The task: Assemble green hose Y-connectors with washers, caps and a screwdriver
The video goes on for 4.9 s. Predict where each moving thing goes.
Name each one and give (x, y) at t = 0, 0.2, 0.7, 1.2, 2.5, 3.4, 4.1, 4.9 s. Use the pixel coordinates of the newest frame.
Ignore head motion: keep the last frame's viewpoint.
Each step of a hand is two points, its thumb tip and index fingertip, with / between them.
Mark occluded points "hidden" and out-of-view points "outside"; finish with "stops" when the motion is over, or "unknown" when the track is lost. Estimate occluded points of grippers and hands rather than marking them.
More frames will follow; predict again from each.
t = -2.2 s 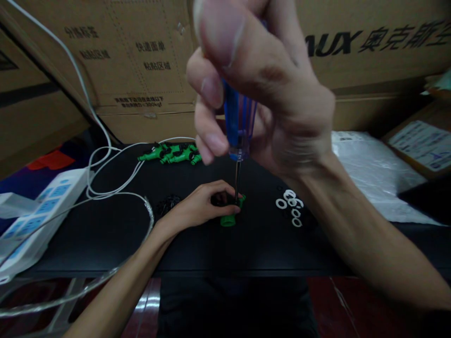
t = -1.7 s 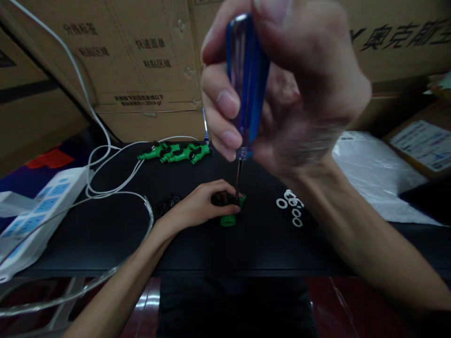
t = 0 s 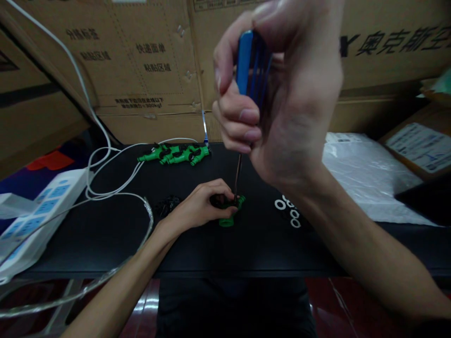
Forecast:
blue-handled screwdriver: (249, 101) (246, 119) (238, 121) (222, 129) (265, 134) (269, 95) (266, 110) (367, 212)

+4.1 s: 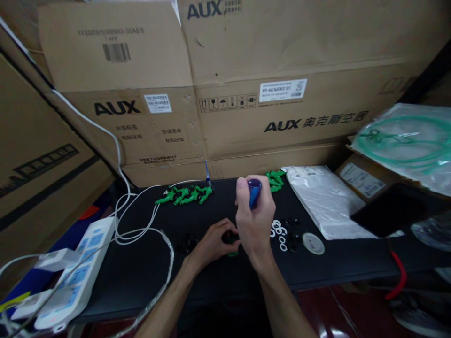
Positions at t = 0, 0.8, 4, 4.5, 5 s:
blue-handled screwdriver: (253, 194) (331, 233) (329, 228) stops
green hose Y-connector: (231, 242) (234, 240) (238, 243) (235, 244) (242, 244)
left hand: (238, 241)/(238, 237) (240, 239)/(241, 234) (241, 246)/(243, 236) (241, 246)/(243, 236) (245, 245)/(247, 235)
right hand: (238, 182)/(239, 189) (333, 251)/(324, 236) unknown

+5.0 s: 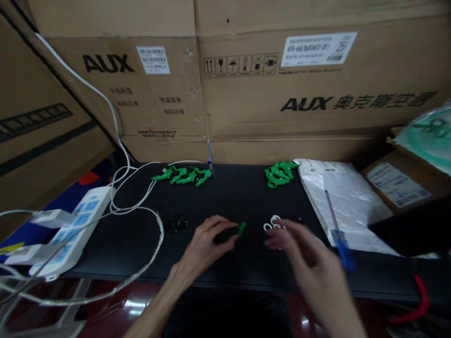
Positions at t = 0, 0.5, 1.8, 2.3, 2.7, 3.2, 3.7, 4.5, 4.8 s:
green hose Y-connector: (231, 234) (261, 256) (235, 218) (240, 217) (239, 216) (232, 223) (237, 231) (278, 279) (278, 270)
left hand: (234, 236)/(239, 226) (265, 216)/(268, 212) (240, 197)/(244, 200) (245, 201)/(248, 206) (242, 202)/(243, 210) (244, 198)/(246, 203) (230, 222)/(234, 217) (274, 241)/(277, 238) (274, 241)/(277, 241)

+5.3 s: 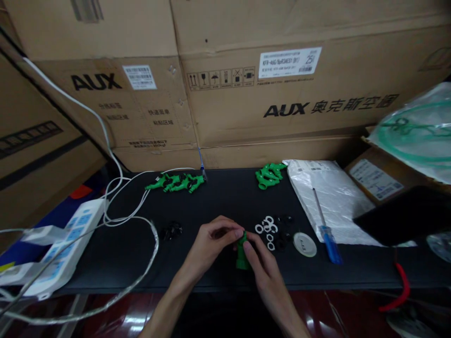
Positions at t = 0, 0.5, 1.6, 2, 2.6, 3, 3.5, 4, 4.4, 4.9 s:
green hose Y-connector: (243, 253) (242, 255) (236, 252) (233, 248) (221, 247) (224, 233) (227, 208) (227, 204) (225, 207) (230, 202)
white ring washer: (259, 228) (259, 228) (259, 228) (259, 228) (259, 228) (258, 228) (256, 224) (239, 200) (233, 204) (234, 203)
left hand: (242, 232)/(242, 232) (242, 232)/(248, 234) (232, 237)/(236, 248) (234, 247)/(239, 240) (225, 239)/(224, 234) (220, 223)/(222, 224) (230, 195)/(233, 201) (226, 192)/(233, 191) (226, 192)/(233, 192) (229, 195)/(232, 190)
right hand: (245, 244)/(237, 235) (243, 237)/(231, 237) (239, 243)/(230, 241) (240, 239)/(230, 237) (235, 263)/(222, 242) (260, 230)/(254, 222) (255, 228)/(251, 222) (238, 205)/(233, 197) (233, 210)/(226, 201) (231, 205)/(227, 199)

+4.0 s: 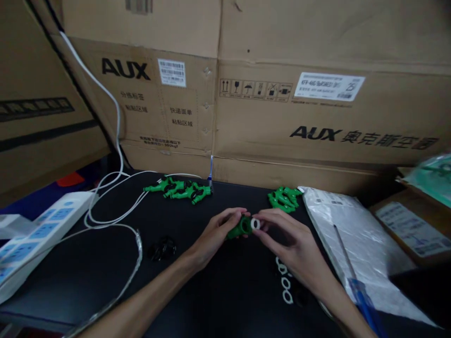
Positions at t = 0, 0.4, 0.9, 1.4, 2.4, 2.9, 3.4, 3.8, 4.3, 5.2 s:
green hose Y-connector: (240, 227) (236, 230) (243, 224) (244, 226) (240, 228) (235, 223) (235, 220) (236, 216) (234, 218) (235, 221)
white ring washer: (255, 224) (245, 228) (246, 226) (244, 229) (245, 225) (241, 216) hidden hidden hidden hidden
black threaded cap: hidden hidden hidden hidden hidden (259, 224) (248, 222) stops
left hand: (242, 211)/(248, 211) (241, 212)/(247, 213) (243, 216)/(246, 209) (244, 230)/(252, 215) (245, 224)/(251, 219) (238, 217)/(238, 202) (240, 217)/(234, 199) (246, 224)/(243, 212) (243, 220)/(237, 215) (244, 221)/(240, 219)
right hand: (256, 232)/(252, 221) (247, 236)/(240, 223) (246, 230)/(240, 220) (248, 231)/(242, 223) (301, 265)/(293, 249) (261, 234)/(257, 224) (249, 230)/(245, 218) stops

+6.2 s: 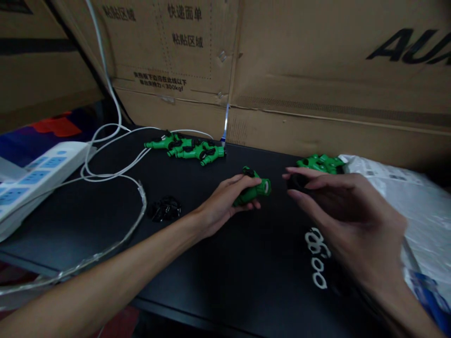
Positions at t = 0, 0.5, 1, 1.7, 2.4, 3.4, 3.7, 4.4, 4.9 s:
green hose Y-connector: (253, 189) (255, 190) (257, 188) (262, 193) (260, 191) (250, 186) (251, 188) (254, 183) (258, 188)
black threaded cap: (297, 183) (277, 192) (273, 193) (280, 200) (281, 197) (296, 169) (270, 185) (271, 193) (275, 198)
left hand: (264, 179)/(264, 184) (270, 186)/(266, 188) (270, 189)/(260, 184) (280, 193)/(271, 188) (277, 189)/(269, 186) (260, 173)/(262, 181) (263, 176)/(262, 188) (270, 184)/(262, 179) (273, 190)/(266, 181)
right hand: (290, 198)/(302, 192) (276, 201)/(277, 205) (276, 205)/(275, 198) (283, 192)/(283, 197) (280, 196)/(279, 201) (290, 187)/(289, 170) (271, 198)/(270, 199) (268, 196)/(272, 204) (277, 192)/(284, 217)

